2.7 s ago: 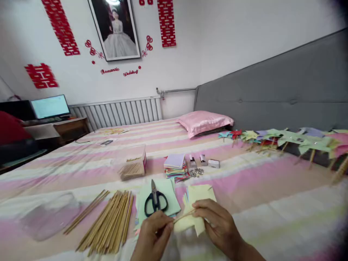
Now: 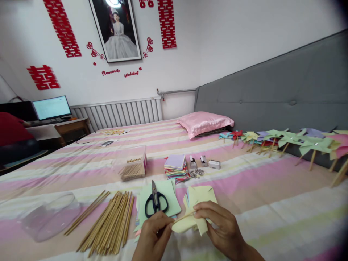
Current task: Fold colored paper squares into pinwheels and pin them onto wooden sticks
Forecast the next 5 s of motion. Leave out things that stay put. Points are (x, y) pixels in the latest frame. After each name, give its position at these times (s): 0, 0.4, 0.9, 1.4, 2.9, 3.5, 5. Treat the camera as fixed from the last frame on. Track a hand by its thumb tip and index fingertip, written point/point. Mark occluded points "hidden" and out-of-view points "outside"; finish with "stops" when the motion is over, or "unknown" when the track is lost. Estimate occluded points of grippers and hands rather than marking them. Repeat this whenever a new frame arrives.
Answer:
pale yellow paper pinwheel on a wooden stick: (192, 220) (193, 220) (193, 220) (194, 218) (193, 188) (200, 195) (196, 192)
left hand: (174, 221)/(178, 233) (174, 223)/(180, 234) (175, 223)/(180, 235) (178, 224)/(181, 241) (192, 216)/(193, 220) (195, 221)/(197, 225) (192, 218)/(194, 223)
right hand: (205, 215)/(195, 218) (204, 215)/(196, 218) (204, 214)/(196, 219) (205, 213)/(200, 214) (195, 203)/(199, 210) (214, 186)/(212, 187) (214, 186)/(210, 186)

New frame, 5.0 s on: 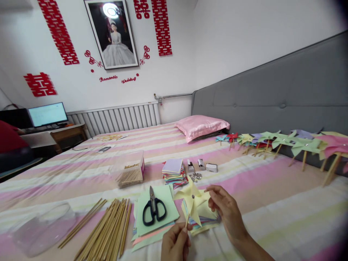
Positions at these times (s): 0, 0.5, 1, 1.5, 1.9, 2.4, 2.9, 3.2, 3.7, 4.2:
pale yellow paper pinwheel on a wooden stick: (193, 197) (190, 195) (195, 198) (199, 198) (198, 198) (199, 197) (194, 190) (193, 190) (194, 190) (199, 192)
left hand: (189, 224)/(192, 229) (187, 222)/(190, 225) (190, 225)/(192, 230) (194, 228)/(198, 232) (194, 228)/(198, 232) (195, 229)/(199, 229) (187, 231)/(194, 233) (186, 229)/(193, 233) (187, 230)/(193, 233) (188, 232)/(193, 237)
right hand: (210, 191)/(207, 190) (201, 197)/(202, 208) (202, 197)/(203, 198) (201, 200)/(198, 196) (200, 199)/(196, 197) (201, 199)/(197, 196) (205, 192)/(203, 192) (204, 195)/(204, 198) (200, 200)/(201, 204) (214, 188)/(212, 185)

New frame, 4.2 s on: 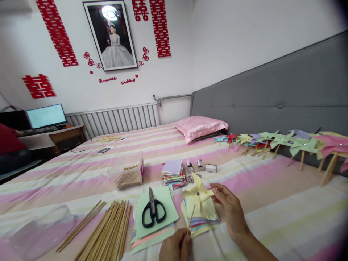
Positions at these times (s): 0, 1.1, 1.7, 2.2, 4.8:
pale yellow paper pinwheel on a wooden stick: (198, 194) (196, 192) (189, 189) (189, 189) (195, 192)
left hand: (188, 234)/(192, 239) (185, 234)/(191, 235) stops
right hand: (213, 189)/(211, 186) (209, 192)/(209, 195) (204, 196)/(199, 196) (206, 194)/(202, 194) (204, 199)/(204, 196)

